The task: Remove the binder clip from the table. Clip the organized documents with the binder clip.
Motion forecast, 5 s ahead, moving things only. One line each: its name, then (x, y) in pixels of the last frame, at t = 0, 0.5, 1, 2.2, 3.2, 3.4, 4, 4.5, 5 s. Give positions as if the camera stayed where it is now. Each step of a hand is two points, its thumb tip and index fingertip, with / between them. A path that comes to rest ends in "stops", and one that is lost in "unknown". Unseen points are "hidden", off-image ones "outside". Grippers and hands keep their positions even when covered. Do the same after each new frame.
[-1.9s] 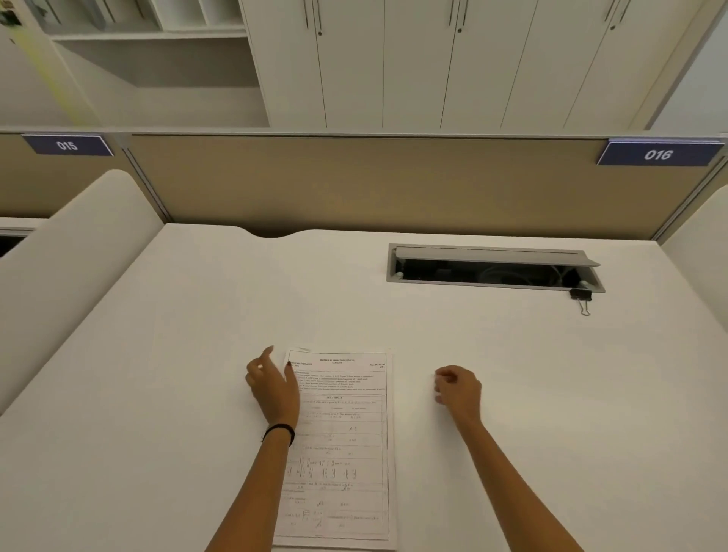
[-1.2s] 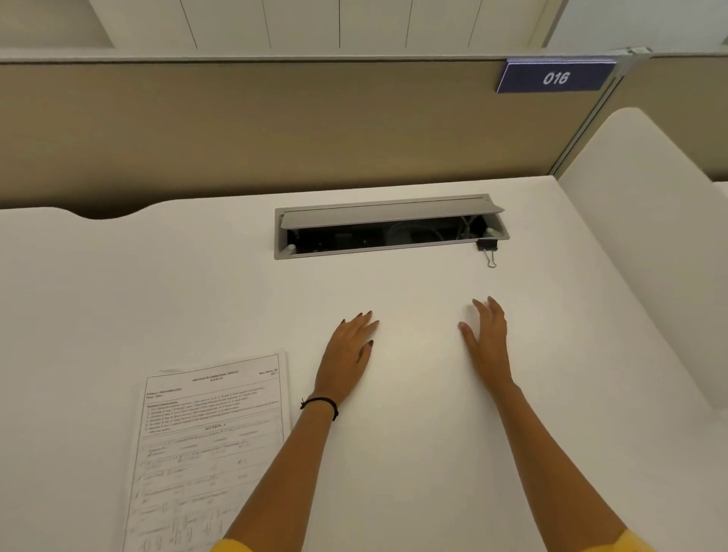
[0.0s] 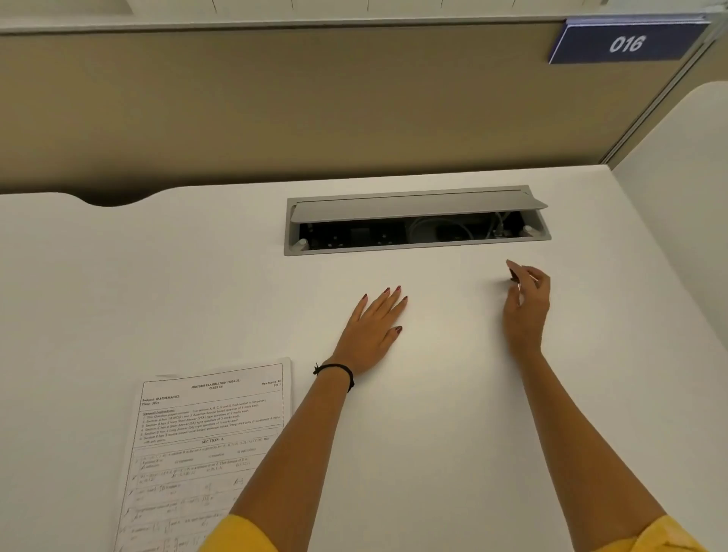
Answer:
black binder clip: (514, 275) (483, 358) (444, 431) (363, 462) (390, 446) (402, 442) (397, 482) (378, 484) (365, 456)
left hand: (397, 323)/(403, 293) (401, 385)/(405, 344) (410, 440)/(413, 413) (349, 397)/(378, 395) (373, 399)/(387, 377) (394, 410)/(403, 376) (368, 439)/(421, 449) (342, 396)/(389, 420) (336, 402)/(357, 364)
right hand: (515, 285)/(512, 263) (493, 361)/(488, 353) (462, 437)/(452, 427) (470, 469)/(445, 431) (480, 448)/(473, 424) (447, 447)/(451, 433) (411, 442)/(416, 420) (417, 453)/(410, 444) (409, 431)/(406, 403)

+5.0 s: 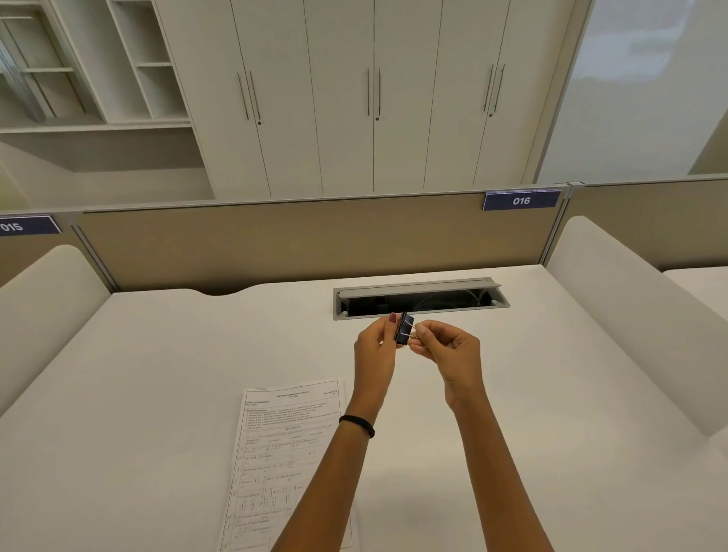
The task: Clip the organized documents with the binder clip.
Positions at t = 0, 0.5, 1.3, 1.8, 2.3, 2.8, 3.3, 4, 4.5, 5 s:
black binder clip: (404, 329) (381, 334) (327, 355) (301, 380) (286, 378) (275, 402) (280, 406) stops
left hand: (391, 316)/(397, 310) (387, 323)/(389, 319) (323, 340)/(337, 335) (298, 366)/(312, 364) (241, 408)/(243, 416) (241, 410)/(243, 416) (255, 402)/(244, 416) (264, 383)/(267, 383) (252, 380)/(263, 382) (256, 380)/(259, 385)
right hand: (420, 327)/(418, 321) (399, 330)/(397, 326) (337, 349)/(337, 341) (308, 377)/(310, 366) (292, 380)/(300, 370) (281, 405)/(287, 393) (285, 412)/(291, 398) stops

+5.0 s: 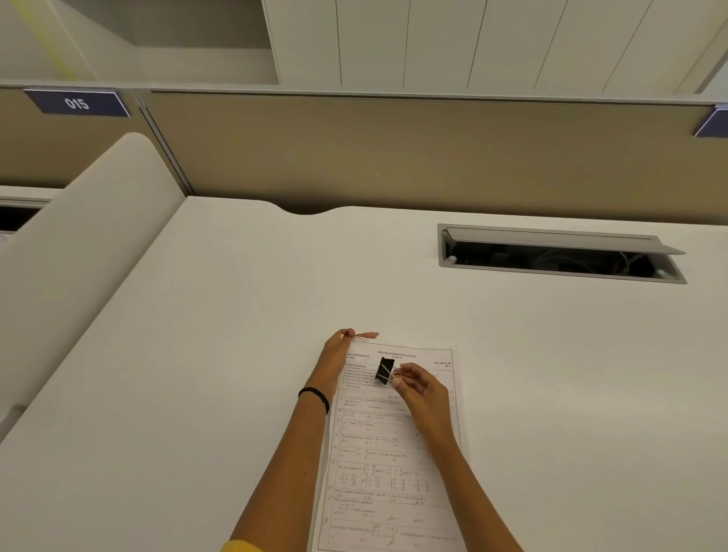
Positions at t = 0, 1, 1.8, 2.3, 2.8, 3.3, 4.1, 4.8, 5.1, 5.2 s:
black binder clip: (386, 370) (378, 373) (399, 334) (406, 331) (405, 332) (421, 345) (425, 351) (416, 338) stops
stack of printed documents: (395, 438) (395, 442) (381, 443) (375, 439) (383, 437) (398, 441) (398, 445) stops
left hand: (353, 331)/(358, 339) (354, 336)/(352, 358) (384, 327)/(380, 329) (390, 327)/(384, 332) (395, 322)/(386, 326) (400, 322)/(391, 328) (397, 324)/(390, 321) (402, 325)/(396, 325) (406, 319)/(400, 322) (406, 317)/(400, 322)
right hand: (392, 381)/(399, 366) (387, 383)/(391, 369) (406, 331)/(407, 316) (414, 329)/(415, 318) (410, 326)/(406, 312) (398, 295)/(426, 320) (404, 302)/(428, 327) (395, 288)/(418, 316) (396, 290)/(420, 313) (407, 288)/(434, 314)

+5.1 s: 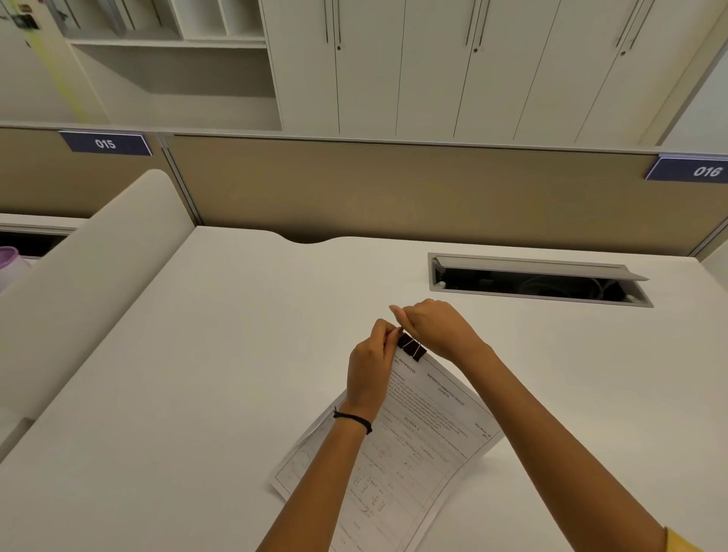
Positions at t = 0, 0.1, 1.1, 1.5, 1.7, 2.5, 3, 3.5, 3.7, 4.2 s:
black binder clip: (412, 346) (412, 346) (349, 316) (386, 267) (402, 262) (340, 288) (340, 278) (342, 253) (345, 244) (345, 234)
stack of printed documents: (395, 446) (396, 445) (434, 396) (444, 359) (440, 346) (381, 342) (375, 334) (367, 306) (369, 294) (367, 281)
left hand: (399, 330)/(394, 334) (399, 328)/(394, 335) (333, 314)/(341, 325) (379, 319)/(382, 323) (381, 347)/(391, 360) (341, 390)/(323, 365) (376, 387)/(354, 361) (374, 356)/(347, 334) (376, 344)/(349, 322) (373, 328)/(349, 309)
right hand: (390, 305)/(412, 327) (400, 303)/(424, 327) (472, 404)/(468, 389) (485, 373)/(481, 362) (479, 363)/(475, 355) (442, 370)/(435, 354) (417, 399)/(413, 370) (404, 365)/(400, 343) (403, 352)/(398, 329) (398, 333)/(395, 313)

